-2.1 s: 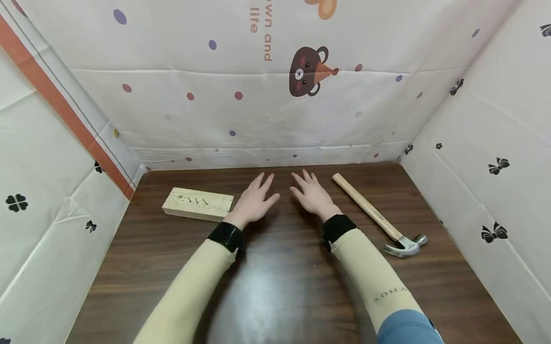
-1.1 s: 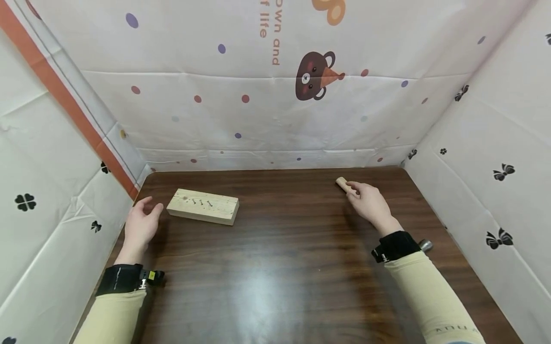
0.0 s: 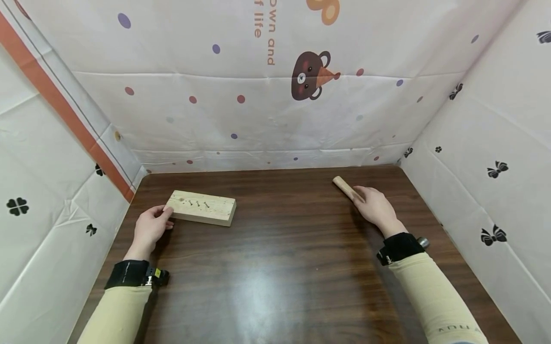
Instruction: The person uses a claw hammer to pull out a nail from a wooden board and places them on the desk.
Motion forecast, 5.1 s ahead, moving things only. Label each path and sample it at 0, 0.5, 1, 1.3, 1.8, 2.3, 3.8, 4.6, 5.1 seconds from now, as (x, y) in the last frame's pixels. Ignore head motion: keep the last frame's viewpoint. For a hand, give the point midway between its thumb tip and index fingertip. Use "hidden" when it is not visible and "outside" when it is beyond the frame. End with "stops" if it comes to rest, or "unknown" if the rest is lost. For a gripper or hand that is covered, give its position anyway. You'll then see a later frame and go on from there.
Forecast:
pale wooden board: (201, 207) (211, 206) (239, 208) (262, 209) (289, 213) stops
claw hammer with wooden handle: (377, 216) (377, 216) (377, 216) (377, 216) (377, 216) (377, 216) (377, 215) (374, 212) (368, 202)
small metal nail: (207, 204) (216, 204) (239, 207) (263, 208) (289, 213) (293, 215) stops
small metal nail: (198, 203) (208, 202) (234, 202) (259, 203) (287, 206) stops
left hand: (167, 207) (184, 202) (217, 194) (244, 192) (276, 191) (279, 191) (254, 193) stops
right hand: (358, 192) (355, 192) (350, 192) (348, 193) (347, 194) (348, 192) (358, 196) (358, 192) (357, 179)

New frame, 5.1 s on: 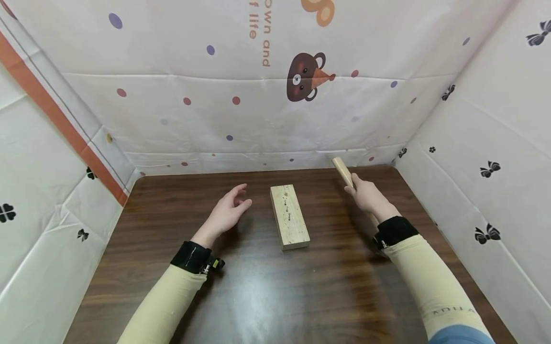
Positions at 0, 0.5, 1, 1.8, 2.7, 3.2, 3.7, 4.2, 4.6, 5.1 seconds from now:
claw hammer with wooden handle: (364, 203) (363, 194) (351, 184) (320, 176) (312, 184) (312, 186) (307, 189) (301, 188) (298, 187) (297, 186)
left hand: (249, 193) (254, 191) (274, 187) (324, 195) (316, 206) (283, 183) (284, 190) stops
right hand: (353, 180) (353, 165) (347, 152) (317, 145) (300, 162) (299, 159) (294, 158) (288, 157) (285, 156) (282, 155)

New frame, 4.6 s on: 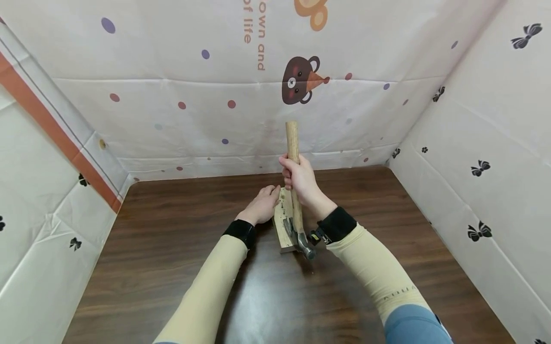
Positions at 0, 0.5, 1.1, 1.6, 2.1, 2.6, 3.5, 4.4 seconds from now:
claw hammer with wooden handle: (295, 189) (293, 189) (291, 188) (292, 189) (298, 193) (309, 199) (321, 214) (331, 201)
right hand: (281, 159) (278, 157) (277, 158) (278, 160) (287, 168) (301, 181) (316, 209) (330, 194)

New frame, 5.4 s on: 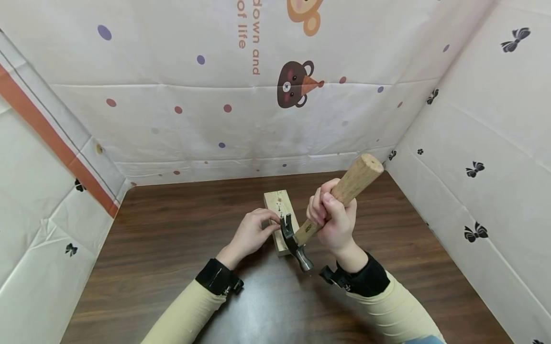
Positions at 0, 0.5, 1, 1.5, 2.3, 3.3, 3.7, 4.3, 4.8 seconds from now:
claw hammer with wooden handle: (329, 204) (328, 206) (327, 208) (327, 208) (320, 212) stops
small metal nail: (282, 225) (280, 223) (279, 223) (278, 224) (269, 211) (214, 248) stops
left hand: (282, 227) (281, 227) (280, 226) (279, 228) (269, 213) (209, 257) stops
right hand: (326, 197) (325, 199) (323, 201) (322, 203) (313, 211) stops

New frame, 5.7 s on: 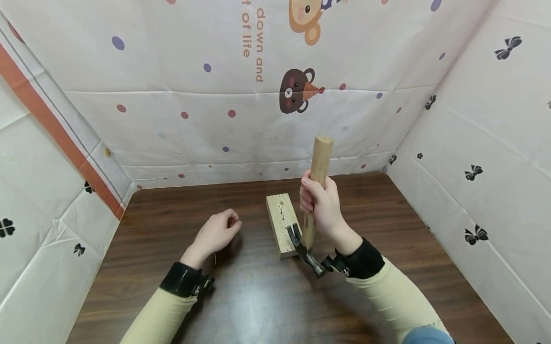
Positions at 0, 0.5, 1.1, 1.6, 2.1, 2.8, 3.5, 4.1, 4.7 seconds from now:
claw hammer with wooden handle: (314, 199) (305, 194) (297, 193) (292, 189) (288, 187) (287, 186) (289, 188) (295, 193) (300, 198)
left hand: (239, 225) (267, 196) (279, 200) stops
right hand: (305, 183) (296, 171) (285, 164) (281, 160) (273, 159) (274, 158) (277, 161) (284, 172) (291, 181)

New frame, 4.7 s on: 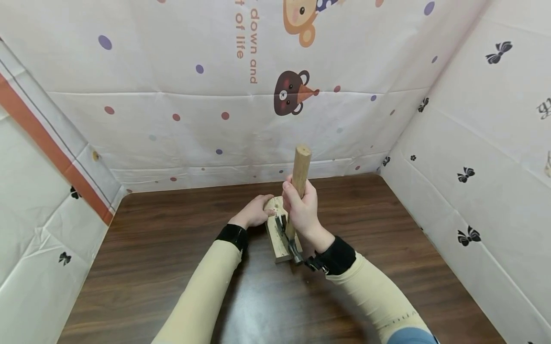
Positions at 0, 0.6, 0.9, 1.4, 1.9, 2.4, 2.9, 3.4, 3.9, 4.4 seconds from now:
claw hammer with wooden handle: (295, 202) (305, 208) (310, 214) (320, 231) (320, 245) (319, 237) (323, 223) stops
small metal nail: (281, 222) (282, 223) (282, 223) (285, 223) (284, 224) (283, 223) (282, 228) (276, 234) (273, 235) (253, 220)
left hand: (275, 204) (275, 204) (275, 204) (275, 204) (274, 204) (275, 202) (277, 212) (276, 238) (275, 239) (252, 225)
right hand: (286, 184) (298, 198) (304, 205) (315, 225) (315, 246) (311, 233) (321, 218) (321, 215) (321, 215) (317, 217)

